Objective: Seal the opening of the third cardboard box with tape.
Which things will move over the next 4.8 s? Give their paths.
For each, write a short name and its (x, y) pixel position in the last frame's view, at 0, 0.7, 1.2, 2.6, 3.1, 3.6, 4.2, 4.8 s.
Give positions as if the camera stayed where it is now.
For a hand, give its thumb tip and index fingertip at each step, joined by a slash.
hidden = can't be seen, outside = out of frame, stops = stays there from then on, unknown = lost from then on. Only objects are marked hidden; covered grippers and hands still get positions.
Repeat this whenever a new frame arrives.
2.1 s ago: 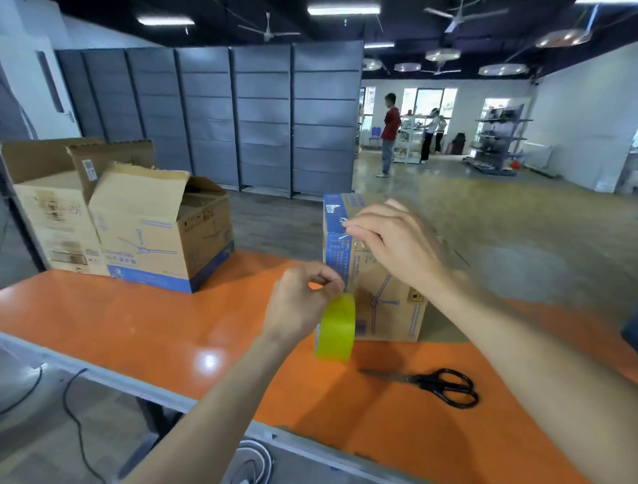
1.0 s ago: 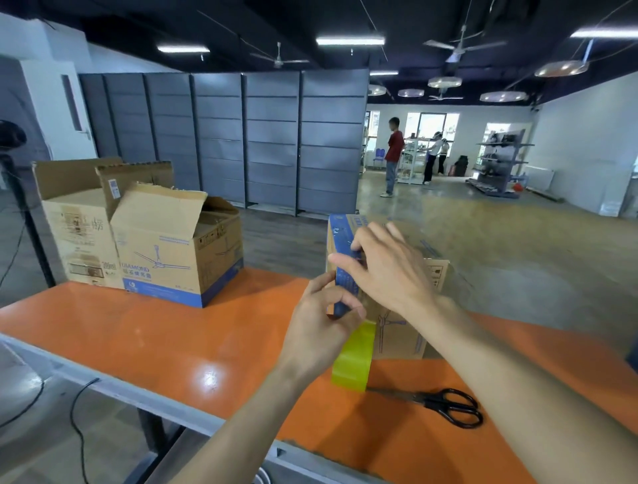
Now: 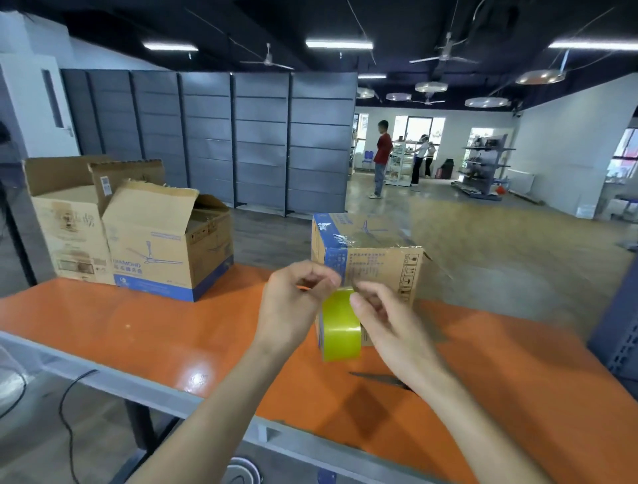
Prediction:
yellow tape roll: (340, 325) (346, 314) (343, 309) (334, 307) (334, 313) (335, 310) (320, 313) (321, 315)
black-handled scissors: (404, 383) (404, 383) (404, 383) (404, 383) (404, 383) (414, 384) (411, 291) (395, 278)
left hand: (334, 280)/(339, 284) (337, 225)/(334, 235) (335, 223)/(326, 238) (330, 249)/(338, 237) (336, 270)/(311, 266) (331, 266)/(324, 274) (336, 274)/(332, 281) (334, 272)/(327, 284)
right hand: (349, 296)/(350, 284) (340, 268)/(339, 271) (334, 262)/(332, 270) (327, 290)/(339, 273) unknown

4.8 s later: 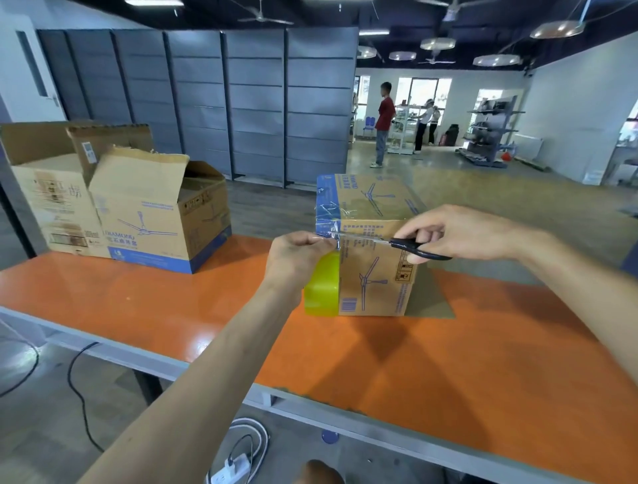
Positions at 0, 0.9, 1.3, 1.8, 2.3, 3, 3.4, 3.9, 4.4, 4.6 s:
yellow tape roll: (322, 283) (295, 283) (283, 231) (306, 241) (302, 248) (302, 260) (299, 236) (301, 250) (305, 227) (300, 246)
black-handled scissors: (401, 244) (397, 347) stops
cardboard fan box with blue stripe: (370, 247) (370, 247) (370, 247) (370, 247) (369, 248) (367, 245) (368, 245) (362, 249) (392, 250) (397, 252)
left hand: (335, 240)/(328, 252) (309, 241)/(304, 249) (297, 208)/(291, 210) (319, 216)/(308, 218) (315, 239)/(302, 227) (314, 239)/(300, 233) (314, 203)/(296, 207) (319, 197)/(292, 236) (335, 192)/(303, 190) (326, 206)/(298, 210)
right hand: (404, 260)/(392, 249) (407, 328)/(398, 333) (342, 199)/(337, 194) (333, 222)/(335, 210) (320, 208)/(330, 210) (313, 220)/(321, 227) (373, 257)/(371, 242) (397, 273)/(418, 236) (423, 202)/(423, 191) (418, 226)/(425, 207)

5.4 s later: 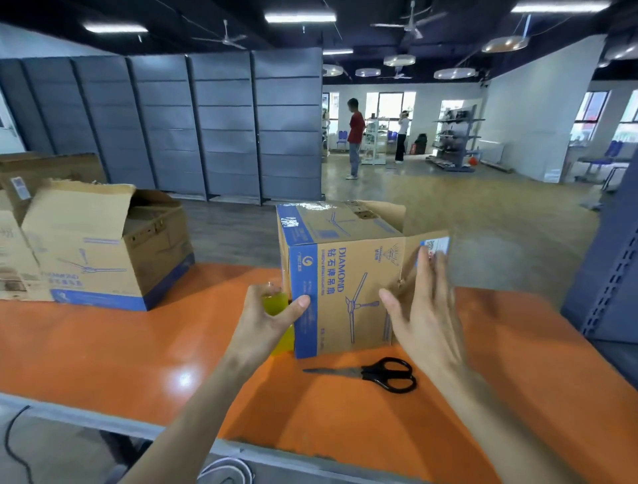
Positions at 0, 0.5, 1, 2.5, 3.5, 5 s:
yellow tape roll: (279, 322) (282, 312) (271, 260) (278, 274) (277, 271) (251, 280)
cardboard fan box with blue stripe: (347, 278) (335, 264) (326, 261) (352, 311) (353, 303) (340, 254)
left hand: (305, 296)/(281, 288) (304, 290)/(277, 284) (287, 221)/(267, 234) (297, 247)/(279, 244) (303, 243)/(266, 237) (277, 251)/(252, 243)
right hand: (385, 290)/(425, 251) (388, 278)/(414, 258) (359, 213)/(363, 208) (360, 303)/(384, 251) (410, 236)/(412, 228) (396, 246)/(397, 246)

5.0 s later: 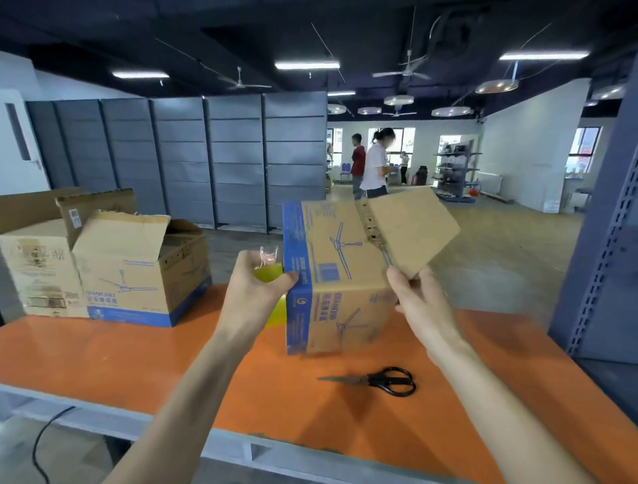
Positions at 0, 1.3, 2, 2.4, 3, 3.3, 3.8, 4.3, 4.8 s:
yellow tape roll: (272, 294) (289, 319) (284, 303) (274, 292) (319, 336) (353, 329) (363, 323) (371, 313) (373, 325)
black-handled scissors: (375, 380) (375, 380) (375, 383) (435, 401) stops
cardboard fan box with blue stripe: (344, 274) (337, 308) (332, 302) (331, 303) (332, 295) stops
left hand: (294, 271)/(273, 265) (314, 282)/(284, 289) (301, 259)/(274, 273) (284, 260)/(271, 263) (338, 290)/(338, 301) (359, 291)/(364, 298) (365, 282)/(373, 293) (366, 270)/(375, 274) (360, 260)/(372, 268)
right hand: (389, 267)/(390, 268) (424, 311)/(449, 292) (373, 390)/(366, 364) (442, 396)/(425, 387) (396, 277)/(389, 262) (381, 271)/(374, 254) (374, 277)/(368, 260) (361, 316)/(376, 277) (370, 295)/(381, 278)

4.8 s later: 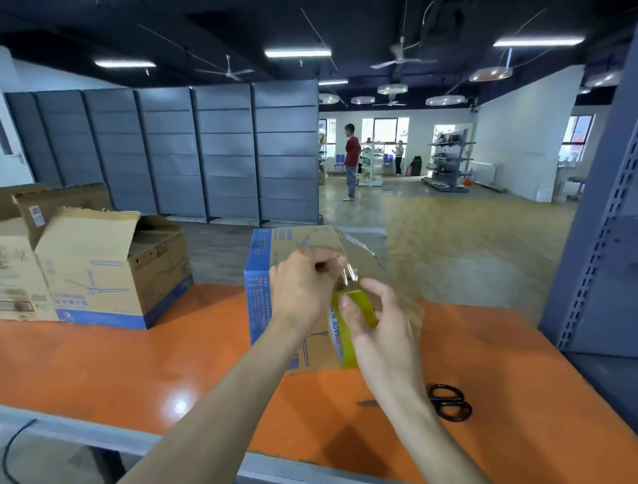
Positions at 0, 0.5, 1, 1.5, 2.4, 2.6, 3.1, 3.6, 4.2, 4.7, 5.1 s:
yellow tape roll: (351, 327) (334, 314) (329, 329) (342, 339) (346, 316) (348, 312) (349, 312) (347, 313) (344, 313) (352, 310) (343, 313)
left hand: (339, 257)/(350, 266) (341, 247)/(348, 254) (331, 265)/(340, 272) (340, 281)/(346, 281) (343, 248)/(343, 258) (343, 245)/(343, 258) (336, 247)/(326, 275) (343, 249)/(334, 273) (345, 260)/(345, 260) (340, 260)/(349, 251) (341, 261)/(351, 248)
right hand: (347, 296)/(360, 276) (343, 299)/(347, 277) (372, 253)/(380, 245) (356, 262)/(364, 250) (363, 263)/(366, 253) (363, 263)/(367, 254) (363, 264)/(366, 256) (363, 264)/(366, 257) (364, 265)/(366, 257) (366, 265)/(368, 257) (372, 284)/(375, 273)

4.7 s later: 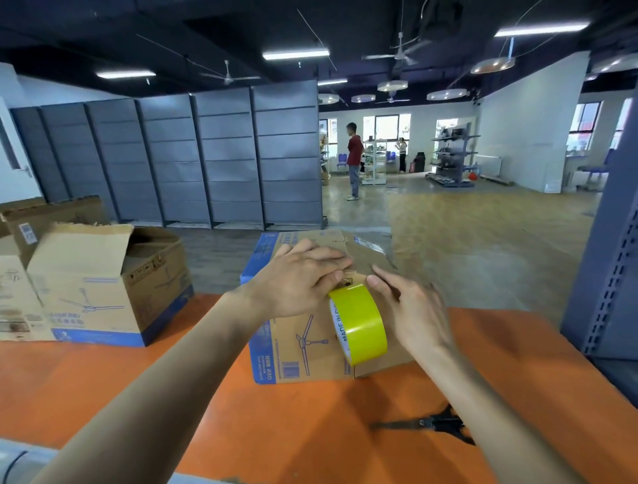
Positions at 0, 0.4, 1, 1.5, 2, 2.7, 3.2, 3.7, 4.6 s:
yellow tape roll: (358, 324) (349, 328) (354, 331) (351, 349) (346, 350) (344, 353) (346, 367) stops
black-handled scissors: (438, 423) (438, 423) (438, 423) (438, 423) (438, 423) (438, 423) (438, 423) (439, 429) (454, 454)
left hand: (343, 271)/(353, 259) (344, 271)/(355, 256) (347, 269)/(357, 259) (349, 275)/(347, 251) (352, 277)/(358, 256) (350, 291)/(347, 263) (331, 314)/(322, 267) (329, 321)/(338, 327) (333, 316)/(338, 319)
right hand: (372, 274)/(373, 265) (379, 297)/(382, 284) (355, 316)/(359, 289) (334, 354)/(349, 310) (328, 348)/(348, 308) (325, 350)/(348, 312) (370, 346)/(364, 322) (460, 423)/(427, 411) (489, 458)/(447, 439)

